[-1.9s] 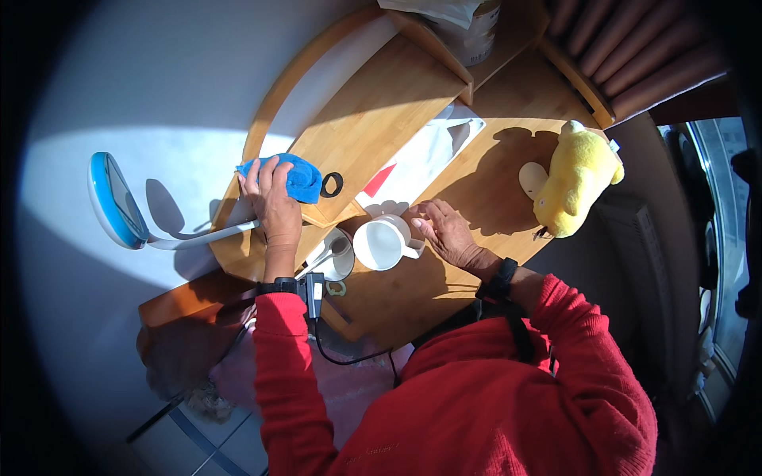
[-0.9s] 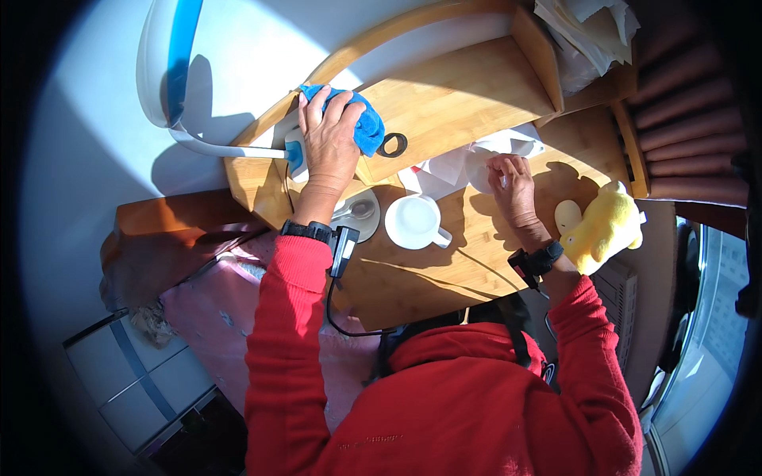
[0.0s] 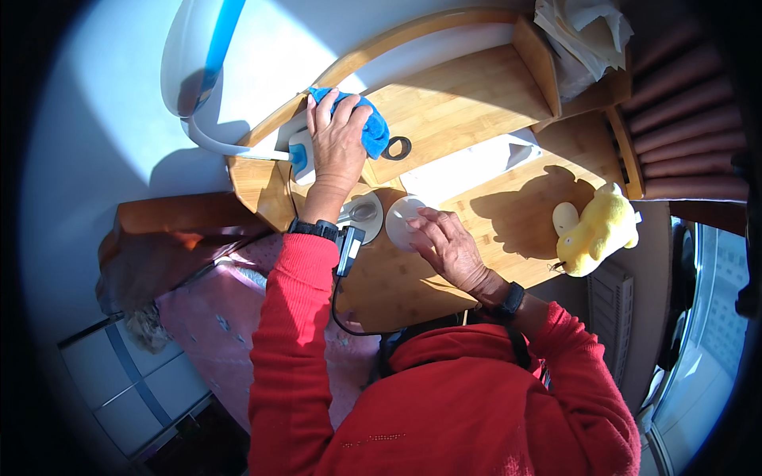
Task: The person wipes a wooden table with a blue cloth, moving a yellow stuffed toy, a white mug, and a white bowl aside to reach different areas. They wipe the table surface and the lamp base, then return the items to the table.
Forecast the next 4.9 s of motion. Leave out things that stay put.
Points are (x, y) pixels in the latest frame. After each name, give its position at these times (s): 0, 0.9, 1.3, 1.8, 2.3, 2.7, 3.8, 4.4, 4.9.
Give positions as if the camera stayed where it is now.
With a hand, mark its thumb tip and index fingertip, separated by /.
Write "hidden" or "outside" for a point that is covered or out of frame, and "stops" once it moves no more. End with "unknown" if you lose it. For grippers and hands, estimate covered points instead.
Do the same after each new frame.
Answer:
blue cloth: (357, 124) (355, 125) (356, 124) (355, 125) (350, 125) (350, 125) (349, 124) (366, 185) (503, 237)
white mug: (411, 223) (411, 223) (407, 211) (411, 200) stops
white mug lid: (408, 223) (398, 211) (401, 212) (406, 200) stops
left hand: (357, 125)/(367, 112) (348, 128)/(362, 112) (353, 128)/(362, 112) (347, 129)/(360, 112) (337, 131)/(355, 114) (338, 128)/(353, 112) (337, 130)/(355, 112) (334, 191)/(357, 168) (391, 269)/(389, 255)
right hand: (424, 246)/(419, 226) (465, 198)/(471, 194) (418, 242)/(421, 233) (439, 212)/(443, 198) (494, 166)/(499, 159) (491, 168)/(503, 166) (471, 192)/(463, 185) (492, 256)/(471, 250) (498, 236)/(508, 208)

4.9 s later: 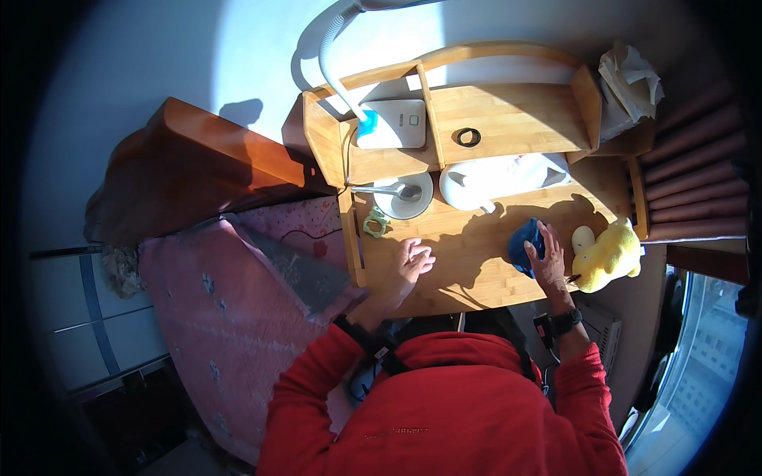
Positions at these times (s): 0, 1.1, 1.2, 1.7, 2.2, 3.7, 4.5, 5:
blue cloth: (527, 246) (436, 214) (430, 205) (420, 204) (463, 269) (411, 276) (482, 289) (482, 289)
white bowl with spoon: (402, 193) (384, 224) (380, 228) (376, 234) (408, 211) (411, 200) stops
yellow stuffed toy: (607, 255) (607, 255) (607, 255) (607, 255) (607, 255) (607, 255) (612, 256) (445, 261)
left hand: (424, 252)/(422, 240) (369, 249)/(361, 227) (364, 253)/(356, 231) (362, 262)/(356, 238) (400, 232)/(390, 216) (353, 239)/(361, 230) (484, 258)/(488, 240) (404, 270)/(408, 247)
right hand: (524, 244)/(536, 222) (418, 235)/(417, 211) (414, 223)/(413, 198) (411, 226)/(409, 202) (462, 301)/(454, 278) (415, 299)/(399, 291) (621, 265)/(629, 258) (502, 298)/(498, 245)

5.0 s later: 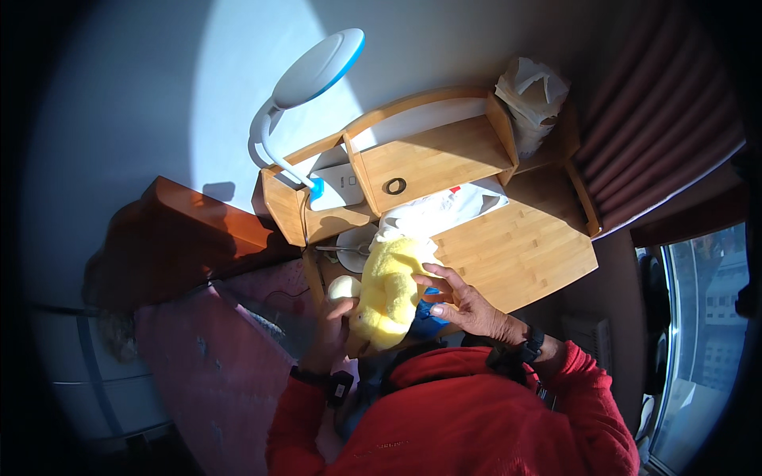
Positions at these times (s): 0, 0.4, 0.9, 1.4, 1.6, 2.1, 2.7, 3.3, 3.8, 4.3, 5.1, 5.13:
blue cloth: (427, 314) (419, 304) (554, 257) (525, 227) (541, 210) (549, 185) (583, 257) (439, 310) (570, 263) (531, 272) (521, 221) (521, 219)
yellow stuffed toy: (387, 292) (357, 319) (353, 320) (349, 324) (345, 327) (344, 331) (343, 319) (345, 317) (336, 318) (339, 321) (343, 325) (343, 326)
left hand: (355, 305)/(358, 286) (323, 328)/(317, 305) (317, 323)/(311, 298) (314, 327)/(306, 305) (312, 330)/(302, 310) (314, 339)/(294, 318) (313, 317)/(301, 297) (316, 311)/(305, 293) (311, 311)/(302, 294) (313, 313)/(302, 297) (314, 320)/(303, 303) (314, 320)/(303, 303)
right hand: (435, 312)/(427, 269) (416, 333)/(402, 324) (537, 253)/(547, 239) (508, 238)/(510, 219) (519, 204)/(526, 190) (536, 178)/(540, 167) (571, 251)/(581, 242) (425, 331)/(412, 314) (551, 267)/(568, 251) (511, 286)/(522, 263) (541, 153)/(538, 148) (540, 154)/(538, 149)

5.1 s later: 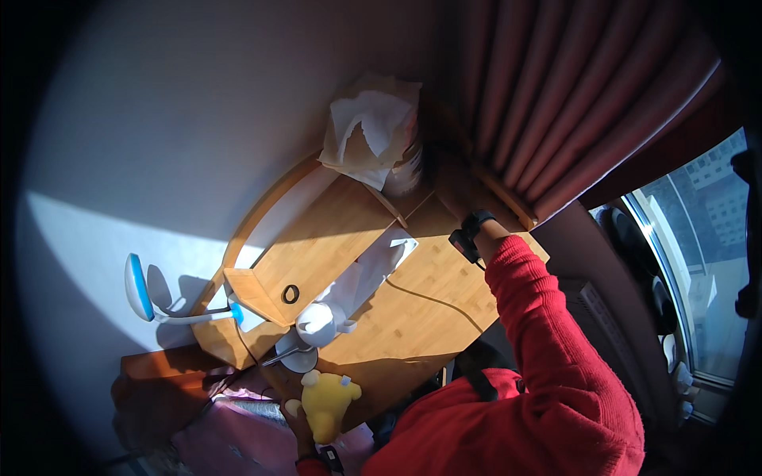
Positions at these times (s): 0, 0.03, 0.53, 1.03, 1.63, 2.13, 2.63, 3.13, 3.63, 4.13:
blue cloth: (441, 252) (440, 250) (417, 222) (497, 194) (461, 252) (452, 237) (443, 223) (420, 339) (410, 340) (422, 320)
yellow stuffed toy: (326, 403) (327, 404) (327, 398) (325, 400) (325, 402) (329, 409) (331, 402) (338, 392) (338, 389) (336, 397)
right hand: (438, 162)/(434, 155) (438, 164)/(435, 156) (420, 226)/(420, 207) (500, 202)/(492, 191) (456, 266)/(444, 255) (439, 202)/(432, 189) (439, 242)/(428, 226) (429, 319)/(425, 305) (407, 343)/(418, 319) (422, 341)/(412, 322)

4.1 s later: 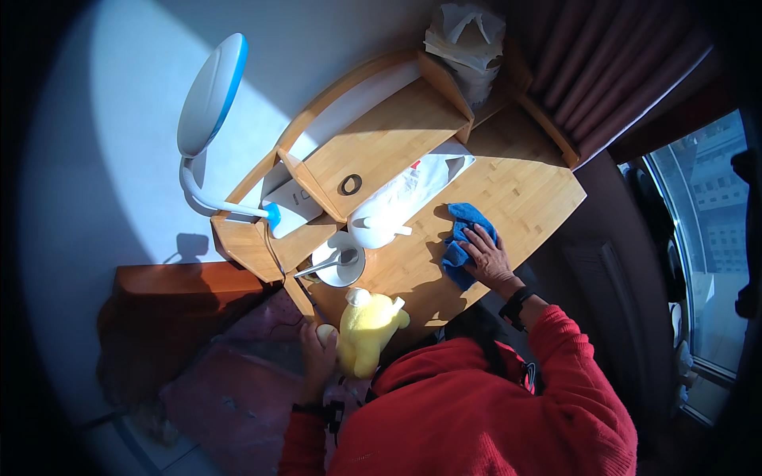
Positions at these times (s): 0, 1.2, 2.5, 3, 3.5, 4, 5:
blue cloth: (469, 243) (392, 122) (367, 75) (408, 144) (221, 32) (214, 99) (254, 192)
white and blue desk lamp: (188, 183) (188, 183) (188, 183) (188, 183) (212, 179) (219, 184) (187, 193)
black ring band: (350, 184) hidden hidden (347, 164) stops
left hand: (332, 333)/(312, 319) (333, 205)/(328, 198) (330, 207)/(325, 195) (337, 177)/(325, 156) (223, 149)/(205, 138) (229, 144)/(225, 143) (188, 169)/(185, 165)
right hand: (467, 265)/(460, 244) (396, 126)/(391, 104) (375, 101)/(369, 85) (413, 145)/(422, 135) (235, 91)/(246, 39) (216, 125)/(206, 105) (255, 134)/(255, 142)

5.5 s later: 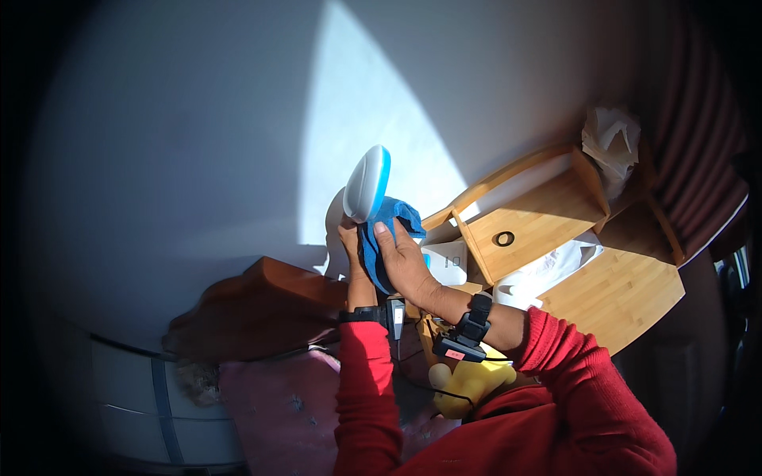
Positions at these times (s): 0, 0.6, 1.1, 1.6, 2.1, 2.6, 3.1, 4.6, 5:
blue cloth: (388, 239) (414, 252) (572, 208) (560, 212) (497, 264) (440, 261) (447, 262) (442, 249) (437, 257)
white and blue desk lamp: (357, 232) (371, 228) (390, 217) (389, 223) (407, 226) (422, 231) (427, 229) (431, 226) (435, 250)
left hand: (367, 207)/(369, 203) (381, 201)/(386, 199) (400, 220)/(377, 195) (395, 247)/(386, 235) (423, 267)/(417, 261) (428, 276)/(421, 269) (430, 277)/(421, 268) (430, 284)/(421, 273) (429, 295)/(421, 288)
right hand: (376, 218)/(373, 213) (423, 232)/(418, 224) (560, 223)/(561, 207) (553, 236)/(552, 217) (501, 263)/(502, 249) (441, 273)/(434, 262) (441, 279)/(434, 270) (448, 245)/(444, 235) (438, 271)/(432, 272)

